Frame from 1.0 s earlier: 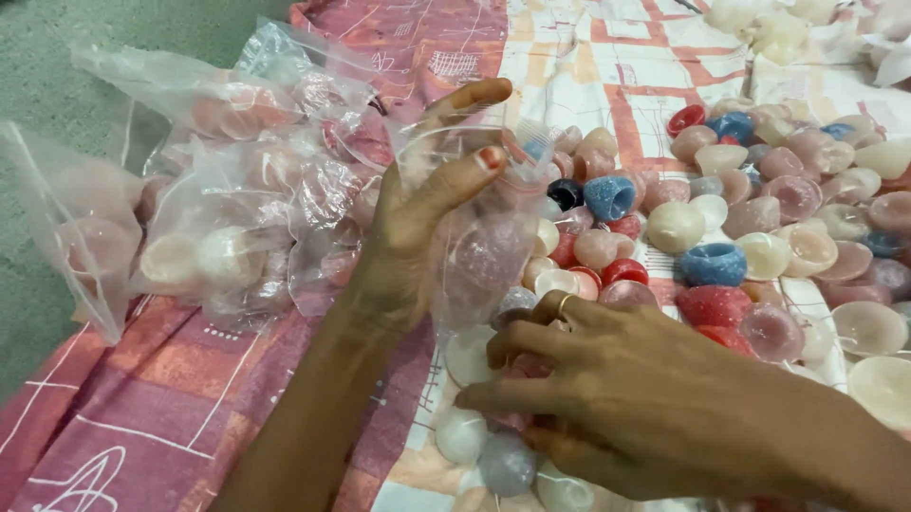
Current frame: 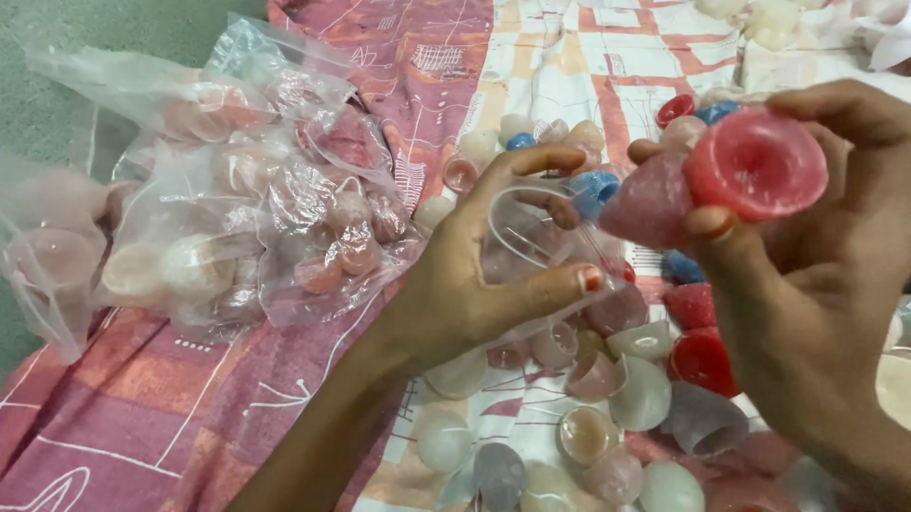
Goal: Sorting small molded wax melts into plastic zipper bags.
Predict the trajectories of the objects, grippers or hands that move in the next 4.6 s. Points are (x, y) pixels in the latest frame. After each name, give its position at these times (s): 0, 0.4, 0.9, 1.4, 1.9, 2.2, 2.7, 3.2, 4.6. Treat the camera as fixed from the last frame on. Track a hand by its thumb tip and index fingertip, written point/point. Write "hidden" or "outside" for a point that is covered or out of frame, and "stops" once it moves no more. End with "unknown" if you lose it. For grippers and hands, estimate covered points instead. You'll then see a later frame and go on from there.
clear plastic zipper bag: (538, 263) (557, 290) (544, 292) (541, 313) (586, 321) (579, 331) (557, 349) (567, 314) (571, 320)
red cup-shaped wax melt: (759, 164) (677, 247) (786, 124) (733, 140) (863, 171) (802, 237) (811, 230) (655, 265) (594, 300)
mauve pink wax melt: (651, 203) (594, 264) (691, 178) (721, 215) (707, 246) (666, 270) (671, 270) (588, 282) hidden
left hand: (586, 290)/(573, 166) (606, 338)/(608, 188) (615, 312)/(603, 246) (541, 274)/(542, 274) (576, 283)/(607, 255) (551, 261)/(574, 243) (547, 287)/(586, 282) (564, 307)/(606, 239) (540, 250)/(572, 230)
right hand: (686, 207)/(780, 108) (617, 291)/(720, 186) (759, 149)/(788, 100) (775, 134)/(717, 136) (780, 224)/(853, 129) (698, 269)/(843, 176) (703, 266)/(848, 175) (602, 307)/(713, 201) (550, 378)/(551, 274)

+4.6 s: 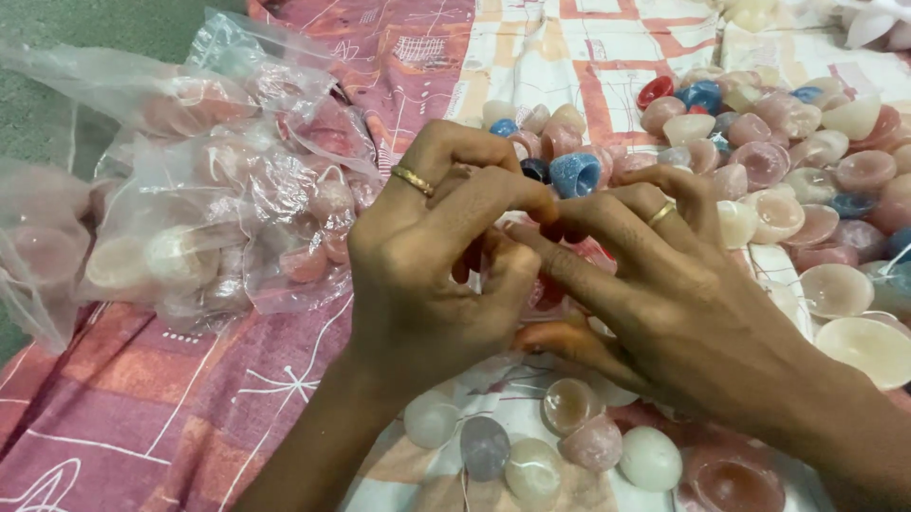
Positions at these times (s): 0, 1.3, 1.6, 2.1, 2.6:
clear plastic zipper bag: (548, 292) (659, 285) (570, 266) (586, 284) (612, 293)
red cup-shaped wax melt: (569, 270) (675, 298) (575, 293) (586, 300) (598, 317)
mauve pink wax melt: hidden (629, 272) (556, 244) (576, 261) (590, 258)
left hand: (513, 222)/(542, 200) (571, 249)/(580, 248) (502, 177)/(525, 189) (556, 249)/(527, 239) (534, 239)/(520, 239)
right hand: (531, 351)/(528, 249) (719, 183)/(690, 178) (631, 272)/(631, 246) (644, 239)/(640, 243) (689, 249)/(693, 240)

